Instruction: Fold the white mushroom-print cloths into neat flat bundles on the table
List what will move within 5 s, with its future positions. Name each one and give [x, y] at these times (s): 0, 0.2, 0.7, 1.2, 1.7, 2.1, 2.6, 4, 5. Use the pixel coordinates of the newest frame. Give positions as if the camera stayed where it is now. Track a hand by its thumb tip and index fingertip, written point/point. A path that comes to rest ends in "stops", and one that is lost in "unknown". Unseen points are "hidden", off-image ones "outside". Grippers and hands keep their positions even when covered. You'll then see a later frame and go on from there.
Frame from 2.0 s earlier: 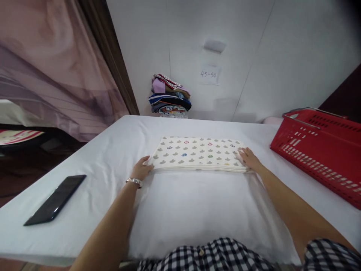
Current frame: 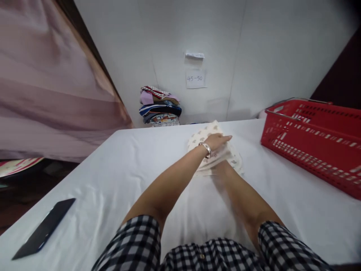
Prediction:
white mushroom-print cloth: [214, 149] [218, 156] [217, 152] [218, 155] [219, 156] [214, 156] [214, 157] [200, 159] [196, 162]
left hand: [226, 136]/[222, 141] [218, 144]/[216, 145] [218, 156]/[212, 148] [222, 159]/[217, 150] [212, 153]/[206, 147] [210, 152]/[205, 148] [208, 147]/[204, 141] [186, 148]/[179, 141] [193, 176]/[194, 169]

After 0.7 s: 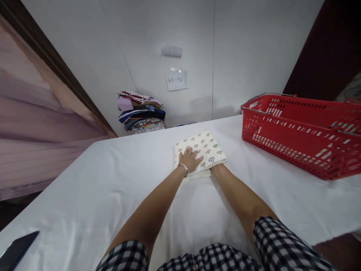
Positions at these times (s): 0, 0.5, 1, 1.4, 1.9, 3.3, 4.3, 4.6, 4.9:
white mushroom-print cloth: [201, 154] [202, 157] [204, 158] [199, 158] [200, 159] [184, 164] [179, 168] stops
left hand: [202, 158]/[196, 150] [206, 160]/[201, 151] [196, 156]/[191, 150] [194, 155]/[190, 151] [193, 150]/[189, 143] [170, 154]/[163, 147] [177, 184]/[177, 175] [161, 180]/[163, 171] [156, 175]/[152, 168]

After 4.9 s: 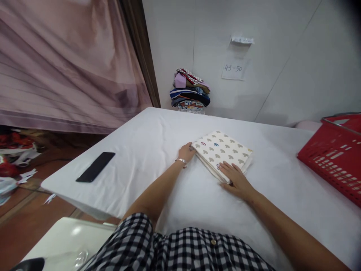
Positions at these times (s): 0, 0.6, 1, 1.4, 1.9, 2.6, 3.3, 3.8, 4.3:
white mushroom-print cloth: [222, 154] [221, 153] [220, 153] [222, 154] [219, 151] [219, 152] [222, 153] [232, 134] [209, 163]
left hand: [195, 150]/[191, 143] [193, 148]/[195, 143] [190, 146]/[192, 143] [213, 151]/[214, 144] [229, 168]/[230, 160] [227, 181]/[234, 172] [228, 183]/[235, 173] [235, 146]/[237, 142] [186, 154]/[199, 161]
right hand: [222, 184]/[218, 167] [222, 183]/[218, 167] [222, 181]/[218, 166] [221, 182]/[217, 166] [248, 148]/[248, 144] [245, 155]/[244, 152] [243, 152]/[241, 153] [242, 111]/[244, 107] [194, 191]/[185, 180]

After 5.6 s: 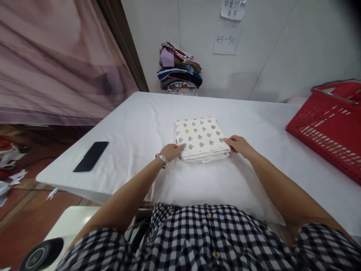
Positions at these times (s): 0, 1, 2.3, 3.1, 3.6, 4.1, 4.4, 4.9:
white mushroom-print cloth: [201, 139] [200, 139] [198, 141] [201, 132] [201, 131] stops
left hand: [186, 145]/[178, 154] [186, 158]/[180, 148] [187, 137]/[184, 130] [183, 117]/[178, 115] [194, 128]/[191, 122] [181, 132]/[178, 129] [182, 141]/[180, 136] [181, 143]/[182, 140]
right hand: [223, 140]/[228, 144] [220, 145]/[226, 148] [206, 135]/[207, 128] [215, 118]/[223, 113] [206, 128]/[209, 124] [217, 135]/[219, 128] [217, 142]/[217, 135] [216, 142]/[213, 140]

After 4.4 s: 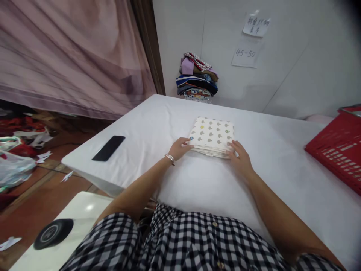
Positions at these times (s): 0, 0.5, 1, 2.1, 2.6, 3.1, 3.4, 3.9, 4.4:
left hand: [192, 145]/[191, 140] [191, 147]/[192, 144] [200, 144]/[201, 145] [199, 142]/[198, 146] [199, 147]/[199, 147] [199, 143]/[199, 144] [204, 149]/[202, 150] stops
right hand: [228, 151]/[228, 144] [227, 151]/[223, 148] [219, 146]/[216, 149] [219, 148]/[216, 148] [217, 151]/[216, 151] [219, 148]/[217, 149] [219, 147]/[217, 148] [215, 152]/[215, 149] [216, 150]/[215, 149]

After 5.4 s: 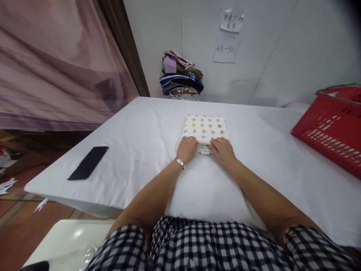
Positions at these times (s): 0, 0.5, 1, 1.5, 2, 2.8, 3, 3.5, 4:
left hand: [198, 144]/[198, 146] [193, 146]/[196, 145] [194, 148]/[194, 145] [192, 148]/[193, 145] [183, 147]/[189, 144] [189, 146]/[189, 148] [191, 139]/[190, 142] [197, 142]/[197, 135] [198, 141]/[198, 135]
right hand: [210, 145]/[210, 145] [212, 147]/[211, 148] [211, 150]/[210, 148] [214, 148]/[212, 146] [213, 151]/[210, 148] [214, 150]/[209, 150] [214, 147]/[210, 150] [207, 131]/[204, 127] [210, 129]/[213, 125]

